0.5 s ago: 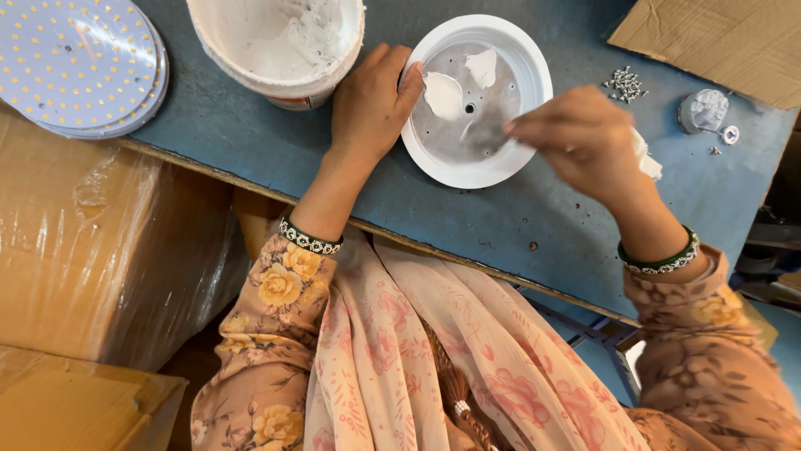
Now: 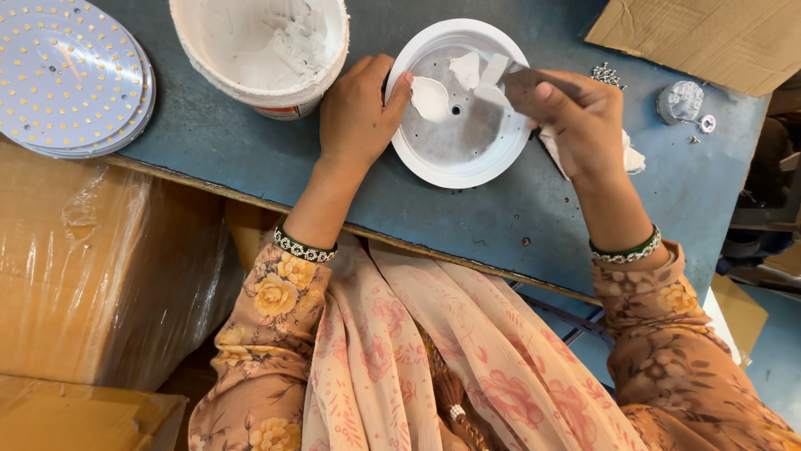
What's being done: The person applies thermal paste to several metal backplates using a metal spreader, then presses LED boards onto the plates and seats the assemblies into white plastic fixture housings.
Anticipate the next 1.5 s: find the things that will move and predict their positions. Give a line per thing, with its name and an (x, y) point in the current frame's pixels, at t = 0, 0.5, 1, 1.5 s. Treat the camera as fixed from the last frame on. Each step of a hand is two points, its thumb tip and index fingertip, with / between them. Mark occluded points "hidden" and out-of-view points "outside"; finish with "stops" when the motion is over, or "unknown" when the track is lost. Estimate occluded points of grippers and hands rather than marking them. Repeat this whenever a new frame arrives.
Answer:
metal spreader blade: (521, 85) (479, 109) (539, 109) (535, 83)
right hand: (539, 89)/(528, 77) (476, 136)/(472, 122) (557, 115)/(557, 100) (550, 81)/(552, 72)

